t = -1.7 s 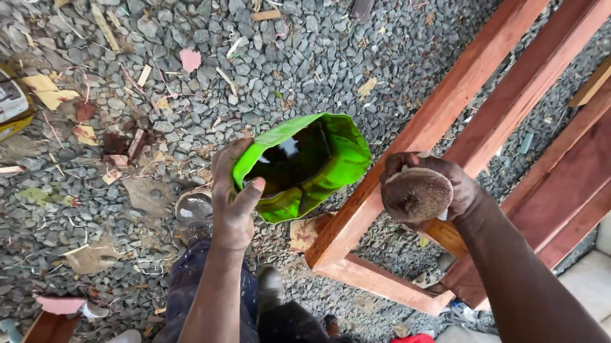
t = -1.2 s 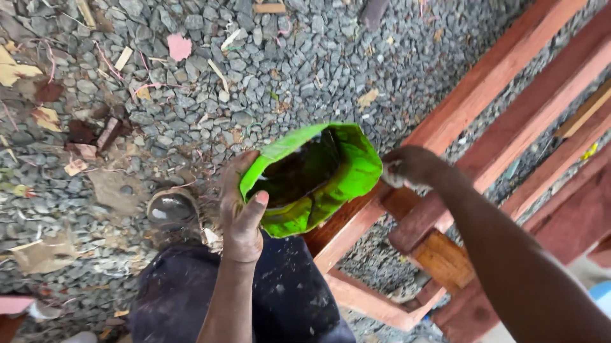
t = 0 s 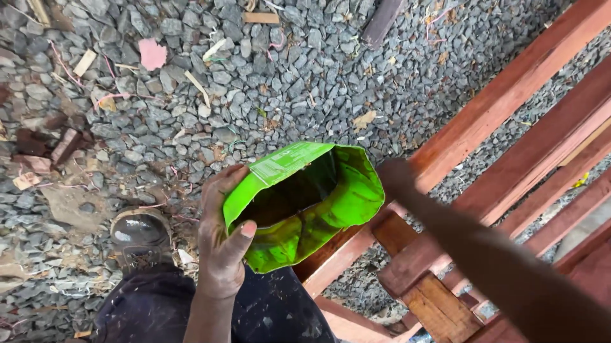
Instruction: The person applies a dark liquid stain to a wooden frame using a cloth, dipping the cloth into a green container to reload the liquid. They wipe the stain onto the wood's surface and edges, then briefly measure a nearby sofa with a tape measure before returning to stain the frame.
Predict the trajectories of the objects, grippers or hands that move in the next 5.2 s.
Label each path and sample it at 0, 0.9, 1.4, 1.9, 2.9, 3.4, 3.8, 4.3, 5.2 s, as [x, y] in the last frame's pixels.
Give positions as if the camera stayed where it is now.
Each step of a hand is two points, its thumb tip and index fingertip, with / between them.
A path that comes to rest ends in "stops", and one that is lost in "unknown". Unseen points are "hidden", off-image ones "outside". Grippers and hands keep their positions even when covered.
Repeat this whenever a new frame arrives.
green plastic container: [304, 206] [303, 196] [300, 192] [304, 196] [291, 231] [292, 235] [317, 241] [349, 247] [365, 266]
stained white cloth pad: hidden [410, 178] [370, 213] [324, 252] [315, 214] [344, 253] [339, 233] [346, 237] [396, 291]
left hand: [248, 222]/[245, 175] [255, 209]/[251, 167] [257, 202]/[251, 160] [256, 210]/[250, 163] [272, 257]/[255, 198] [279, 251]/[263, 195] [314, 252]/[297, 198] [346, 256]/[325, 204] [371, 258]/[347, 212]
right hand: [413, 162]/[419, 162] [403, 167]/[409, 161] [446, 144]/[449, 147] [327, 246]/[326, 234] [318, 225]/[326, 206] [342, 231]/[339, 239] [339, 250]/[344, 230] [351, 254]/[355, 234] [375, 267]/[370, 266]

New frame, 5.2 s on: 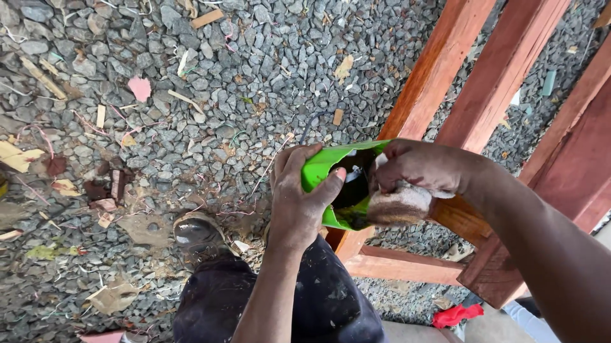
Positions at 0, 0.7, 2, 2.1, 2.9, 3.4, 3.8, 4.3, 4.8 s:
green plastic container: [346, 183] [351, 186] [310, 198] [308, 201] [292, 218] [296, 213] [277, 227] [284, 230] [309, 239]
stained white cloth pad: [399, 202] [387, 264] [421, 173] hidden hidden hidden hidden hidden hidden
left hand: [341, 172]/[320, 145] [323, 193]/[301, 153] [260, 242]/[241, 185] [256, 246]/[238, 188] [242, 263]/[226, 201] [244, 262]/[230, 198] [225, 273]/[214, 210] [230, 273]/[220, 207] [260, 283]/[246, 212]
right hand: [371, 187]/[371, 189] [373, 240]/[364, 243] [427, 185]/[424, 179] [422, 196]/[419, 196] [480, 105]/[487, 104] [422, 211]/[421, 211] [424, 177]/[428, 173] [436, 175]/[432, 166] [417, 175]/[412, 167]

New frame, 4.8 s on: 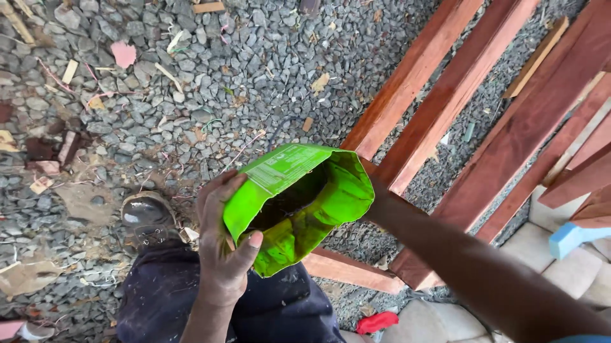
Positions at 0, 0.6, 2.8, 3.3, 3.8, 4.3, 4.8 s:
green plastic container: [297, 206] [302, 202] [380, 123] [456, 103] [476, 95] [477, 98] [528, 88]
stained white cloth pad: hidden [400, 185] [402, 185] [437, 113] [432, 114] [494, 128] [460, 100]
left hand: [257, 233]/[243, 180] [257, 230]/[245, 175] [348, 135]/[320, 96] [448, 114]/[406, 82] [474, 98]/[425, 61] [485, 82]/[440, 57] [543, 54]/[484, 36]
right hand: [372, 181]/[368, 175] [407, 193]/[407, 188] [408, 178]/[408, 174] [445, 134]/[441, 99] [442, 124]/[435, 110] [497, 114]/[475, 109] [473, 130]/[470, 105]

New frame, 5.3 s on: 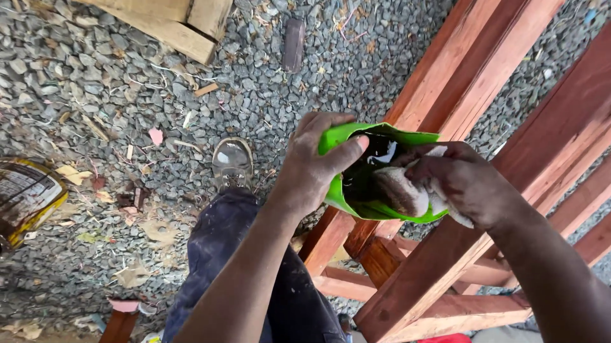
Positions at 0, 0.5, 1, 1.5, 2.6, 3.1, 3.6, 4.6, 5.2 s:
green plastic container: [378, 170] [369, 133] [366, 98] [361, 79] [327, 54] [328, 71] [334, 64] [349, 60] [356, 71]
stained white cloth pad: [408, 191] [421, 175] [389, 147] [394, 140] [439, 110] hidden hidden [437, 111] [499, 4]
left hand: [362, 143]/[357, 124] [367, 97]/[362, 94] [353, 80]/[347, 70] [331, 61]/[323, 48] [280, 62]/[272, 45] [276, 74]/[270, 57] [276, 63]/[272, 43] [293, 57]/[287, 39] [303, 65]/[294, 43]
right hand: [418, 172]/[406, 164] [410, 151]/[404, 152] [395, 130]/[373, 133] [396, 125]/[392, 138] [438, 101]/[440, 102] [483, 27]/[491, 34] [485, 41]/[498, 30] [442, 109]/[450, 107] [504, 13]/[502, 9]

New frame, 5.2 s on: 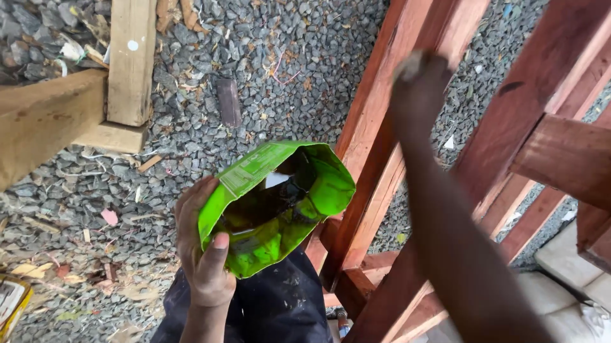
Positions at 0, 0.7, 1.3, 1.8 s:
green plastic container: [275, 207] [245, 201] [270, 190] [291, 182]
stained white cloth pad: [410, 67] [365, 132] [312, 210] [300, 174]
left hand: [218, 237]/[213, 183] [181, 238]/[180, 182] [219, 211]/[219, 167] [248, 197]/[247, 152]
right hand: [415, 76]/[413, 70] [361, 156]/[359, 163] [328, 229]/[321, 189] [317, 196]/[307, 163]

